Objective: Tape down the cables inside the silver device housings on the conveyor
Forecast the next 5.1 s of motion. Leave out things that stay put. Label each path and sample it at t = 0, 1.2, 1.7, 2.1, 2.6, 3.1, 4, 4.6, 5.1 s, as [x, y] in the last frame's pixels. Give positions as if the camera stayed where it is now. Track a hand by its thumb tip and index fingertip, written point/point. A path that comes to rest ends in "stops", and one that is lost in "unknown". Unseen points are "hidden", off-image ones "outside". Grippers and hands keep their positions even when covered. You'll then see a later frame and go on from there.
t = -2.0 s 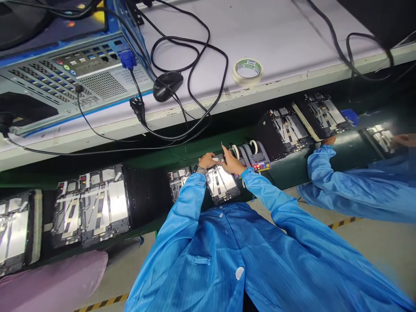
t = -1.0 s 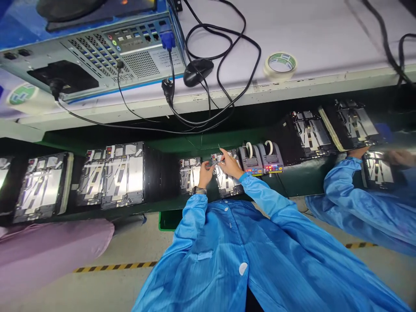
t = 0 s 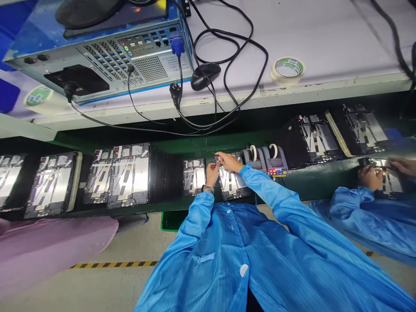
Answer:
thin metal tweezers: [217, 155] [225, 166] [225, 166] [225, 166] [224, 166] [224, 165] [227, 165] [245, 178] hidden
small black pressing tool: [213, 166] [213, 164] [214, 165] [214, 165] [214, 165] [214, 165] [215, 162] [216, 162] [201, 167]
left hand: [218, 164]/[217, 164] [218, 165]/[218, 160] [218, 165]/[219, 161] [218, 165]/[219, 161] [218, 165]/[219, 161] [218, 164]/[220, 161] [223, 163]/[220, 162] [221, 163]/[219, 160] [225, 181]/[216, 172]
right hand: [224, 161]/[215, 155] [224, 168]/[221, 165] [224, 168]/[222, 165] [225, 166]/[222, 165] [226, 165]/[223, 165] [225, 169]/[220, 165] [232, 169]/[227, 167] [244, 182]/[244, 173] [240, 185]/[243, 175]

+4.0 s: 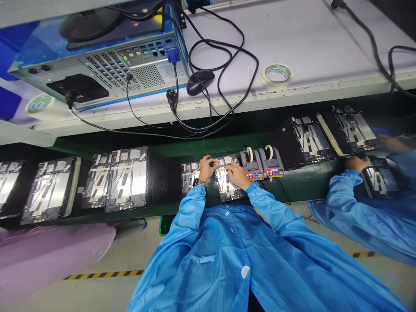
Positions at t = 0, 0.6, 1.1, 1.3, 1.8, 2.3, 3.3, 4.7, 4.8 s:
silver device housing: [230, 178] [230, 178] [226, 178] [207, 182] [191, 178] stops
thin metal tweezers: [224, 166] [242, 179] hidden hidden hidden hidden [271, 181] hidden hidden
small black pressing tool: [212, 164] [213, 164] [199, 169] [193, 171] [181, 176] [181, 179] [205, 176] hidden hidden
short white tape strip: hidden hidden hidden hidden hidden [252, 185] [252, 185] [219, 168] [219, 166]
left hand: [220, 164]/[217, 163] [218, 165]/[216, 162] [222, 182]/[213, 173] [200, 182]/[194, 177] [187, 175]/[182, 173] [188, 177]/[181, 175] [210, 175]/[207, 171] [214, 172]/[215, 171] [215, 172]/[215, 171]
right hand: [229, 170]/[224, 168] [241, 183]/[241, 174] [237, 185]/[240, 175] [216, 192]/[219, 178] [196, 186]/[201, 176] unknown

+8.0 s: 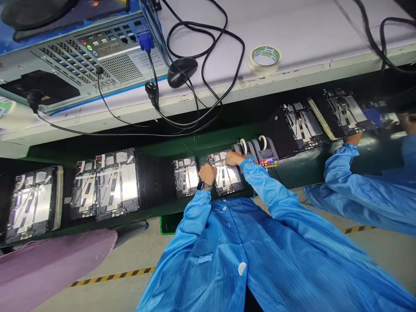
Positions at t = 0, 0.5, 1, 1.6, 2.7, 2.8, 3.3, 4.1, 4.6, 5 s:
thin metal tweezers: hidden hidden hidden [266, 177] [268, 173] [269, 176] [268, 174] [270, 173] [266, 168] [239, 144]
short white tape strip: hidden hidden hidden hidden hidden [270, 172] [273, 172] [276, 170] [270, 164] [232, 156]
left hand: [213, 168]/[211, 167] [213, 168]/[211, 167] [213, 166]/[211, 167] [216, 165]/[208, 165] [218, 164]/[210, 163] [218, 164]/[210, 163] [218, 164]/[210, 163] [219, 164]/[210, 163] [231, 160]/[226, 153] [229, 157]/[231, 157]

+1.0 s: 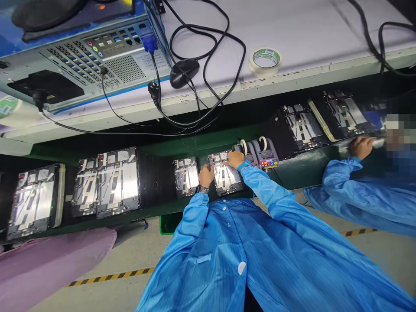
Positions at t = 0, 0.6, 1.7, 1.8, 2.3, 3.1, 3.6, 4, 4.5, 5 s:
thin metal tweezers: hidden [266, 177] [268, 173] [269, 176] [268, 174] [270, 174] [266, 168] [239, 145] [233, 145] [233, 144]
short white tape strip: hidden hidden hidden [269, 173] [273, 172] [276, 171] [270, 165] [232, 156] [226, 155] [226, 155]
left hand: [213, 166]/[211, 167] [216, 165]/[209, 165] [218, 164]/[210, 163] [218, 164]/[210, 163] [218, 164]/[210, 163] [219, 164]/[210, 163] [231, 160]/[226, 153] [229, 158]/[231, 157] stops
right hand: [224, 164]/[230, 158] [263, 174]/[266, 179] [267, 170]/[269, 174] [269, 172]/[271, 176] [270, 171]/[274, 172] [268, 169]/[276, 174] [260, 170]/[269, 165] [236, 152]/[240, 144] [233, 152]/[233, 143] [234, 152]/[234, 141]

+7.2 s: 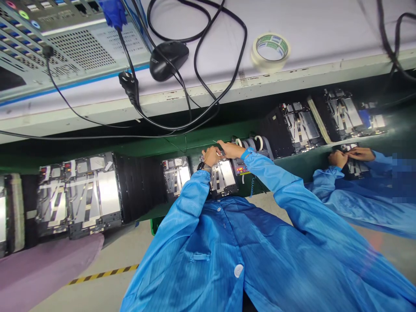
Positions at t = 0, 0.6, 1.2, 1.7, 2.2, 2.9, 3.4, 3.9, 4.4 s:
thin metal tweezers: [218, 143] [223, 137] [222, 137] [207, 152] [202, 151] [205, 151] [211, 167] stops
left hand: [224, 157]/[220, 155] [224, 157]/[220, 156] [224, 158]/[221, 156] [200, 161]/[199, 159] [205, 164]/[202, 164] [205, 163]/[201, 163] [204, 164]/[200, 157] [205, 164]/[205, 160] [206, 163]/[207, 161]
right hand: [224, 158]/[217, 143] [226, 155]/[223, 134] [223, 157]/[223, 136] [212, 164]/[206, 152] [210, 161]/[201, 152] [210, 162]/[204, 153] [210, 171]/[207, 165] [211, 163]/[208, 165] [211, 163]/[209, 166]

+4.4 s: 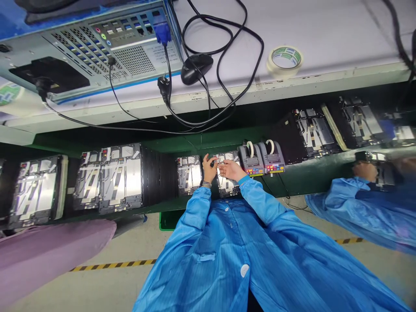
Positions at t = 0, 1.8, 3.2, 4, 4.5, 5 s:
silver device housing: [229, 174] [229, 173] [188, 173] stops
thin metal tweezers: [222, 165] hidden hidden [253, 185] hidden hidden
short white tape strip: hidden hidden [253, 182] [251, 182] [218, 166] [217, 164]
right hand: [222, 162]/[220, 165] [242, 182]/[244, 179] [200, 192]/[200, 185] [252, 182]/[252, 186] [222, 168]/[223, 169] [221, 168]/[222, 167]

